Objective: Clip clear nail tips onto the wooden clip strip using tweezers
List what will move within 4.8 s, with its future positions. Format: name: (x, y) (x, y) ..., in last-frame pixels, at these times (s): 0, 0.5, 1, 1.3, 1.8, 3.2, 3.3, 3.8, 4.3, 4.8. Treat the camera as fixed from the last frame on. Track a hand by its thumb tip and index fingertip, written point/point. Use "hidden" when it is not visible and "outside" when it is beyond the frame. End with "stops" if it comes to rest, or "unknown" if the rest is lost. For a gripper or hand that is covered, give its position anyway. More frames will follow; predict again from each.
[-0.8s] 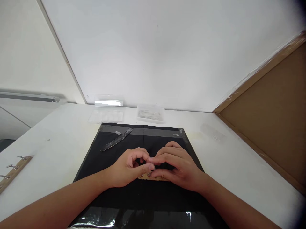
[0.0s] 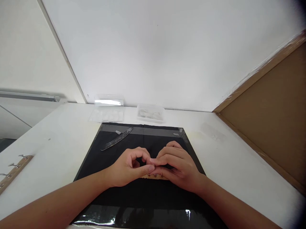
clear nail tip: hidden hidden (149, 162) (142, 174) (142, 173) hidden hidden hidden hidden (142, 172)
clear nail tip: (176, 134) (176, 134) (176, 134) (176, 134) (176, 134) (176, 134) (176, 134) (176, 134) (172, 135) (168, 135)
left hand: (155, 169)/(151, 167) (154, 168)/(151, 169) (143, 174)/(145, 162) (136, 190)/(137, 168) (136, 192)/(135, 172) (140, 174)/(138, 177) (140, 175)/(138, 177) (140, 175)/(139, 176) (141, 178)/(148, 173) (143, 180)/(148, 164)
right hand: (153, 167)/(152, 163) (152, 168)/(151, 164) (149, 166)/(148, 160) (143, 180)/(143, 174) (141, 176)/(143, 169) (142, 175)/(143, 173) (142, 175)/(142, 172) (150, 162)/(150, 153) (175, 134)/(174, 134) (167, 135)/(168, 135)

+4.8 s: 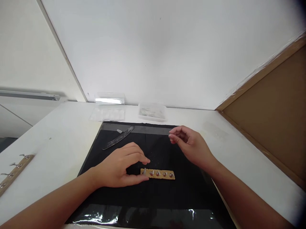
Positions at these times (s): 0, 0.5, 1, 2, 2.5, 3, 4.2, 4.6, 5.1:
clear nail tip: (171, 134) (152, 163) (150, 162) (173, 140) (184, 130) (188, 129) hidden (154, 171) (151, 172)
brown paper tray: hidden hidden hidden (175, 139) (174, 139) (173, 133) (159, 134) stops
left hand: (146, 179)/(151, 164) (151, 170)/(151, 164) (151, 168)/(152, 163) (152, 166)/(152, 166) (145, 154)/(156, 145) (152, 142)/(154, 142) (144, 148)/(146, 147) (145, 146)/(152, 142) (145, 149)/(151, 146)
right hand: (170, 134)/(171, 134) (153, 165)/(155, 163) (153, 166)/(150, 159) (150, 171)/(148, 161) (183, 132)/(186, 125) (185, 131)/(188, 125) (160, 182)/(160, 177) (155, 174)/(155, 170) (153, 175)/(156, 173)

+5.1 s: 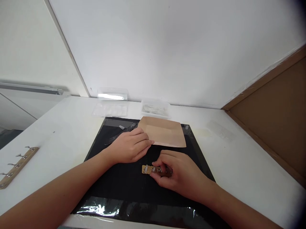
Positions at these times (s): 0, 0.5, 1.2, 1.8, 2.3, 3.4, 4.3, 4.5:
clear nail tip: (187, 127) (187, 127) (187, 127) (187, 127) (188, 127) (182, 136) (168, 151) (166, 153)
brown paper tray: (162, 132) (162, 133) (162, 132) (163, 132) (157, 127) (158, 134) stops
left hand: (148, 146)/(154, 143) (146, 145)/(153, 142) (146, 144)/(152, 142) (147, 147)/(149, 141) (142, 138)/(144, 136) (146, 148)/(150, 148) (157, 153)/(163, 151) (157, 151)/(161, 151)
right hand: (155, 172)/(158, 170) (154, 173)/(156, 167) (159, 184)/(160, 169) (198, 124)/(196, 119) (187, 128)/(186, 127) (176, 136)/(176, 138) (162, 155)/(164, 152) (162, 153)/(161, 152)

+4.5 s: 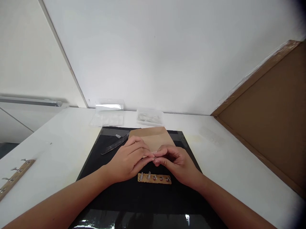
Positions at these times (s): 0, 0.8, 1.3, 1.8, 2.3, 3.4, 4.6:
clear nail tip: (154, 158) (164, 142) (161, 141) (163, 141) (156, 143) (161, 142) (152, 146)
curved dark nail file: (116, 144) (120, 140) (120, 141) (128, 130) (154, 142) (147, 142) (150, 144)
left hand: (150, 158)/(153, 157) (117, 134)/(112, 139) (120, 144)/(114, 147) (126, 133)/(124, 134) (145, 150)/(154, 143) (141, 163)/(145, 156) (144, 152)/(152, 149)
right hand: (155, 159)/(154, 158) (166, 141)/(163, 142) (165, 141)/(164, 144) (166, 140)/(164, 141) (159, 143)/(159, 147) (165, 140)/(167, 142) (157, 143)/(158, 148)

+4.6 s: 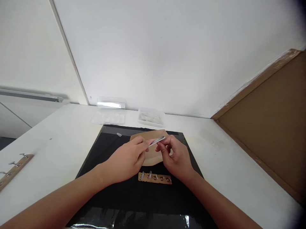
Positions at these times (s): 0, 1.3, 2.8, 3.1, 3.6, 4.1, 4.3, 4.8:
curved dark nail file: (153, 143) (154, 142) (147, 143) (144, 141) (147, 141) (150, 140) (153, 143) (156, 141)
left hand: (147, 151)/(154, 149) (149, 150)/(148, 159) (153, 147)/(146, 156) (150, 147)/(143, 153) (149, 147)/(142, 148) (153, 146)/(148, 152) (156, 146)/(154, 155) (156, 147)/(153, 158)
right hand: (159, 143)/(160, 148) (162, 139)/(164, 144) (159, 143)/(161, 144) (158, 147)/(160, 143) (159, 144)/(158, 140) (162, 145)/(160, 143) (161, 143)/(160, 144) (164, 142)/(162, 144)

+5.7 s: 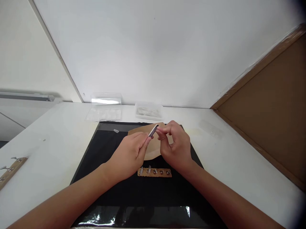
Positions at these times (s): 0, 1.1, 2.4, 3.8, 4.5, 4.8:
clear nail tip: (157, 130) (150, 140) (159, 129) (157, 140) (157, 170) (158, 172)
curved dark nail file: (152, 133) (150, 136) (153, 133) (136, 129) stops
left hand: (150, 141)/(148, 151) (149, 140)/(145, 151) (149, 143)/(147, 153) (138, 133)/(139, 124) (134, 133)/(135, 128) (134, 133)/(135, 130)
right hand: (159, 133)/(159, 137) (155, 135)/(155, 141) (160, 131)/(160, 136) (160, 140)/(154, 136) (155, 185)/(157, 169) (156, 187)/(158, 171)

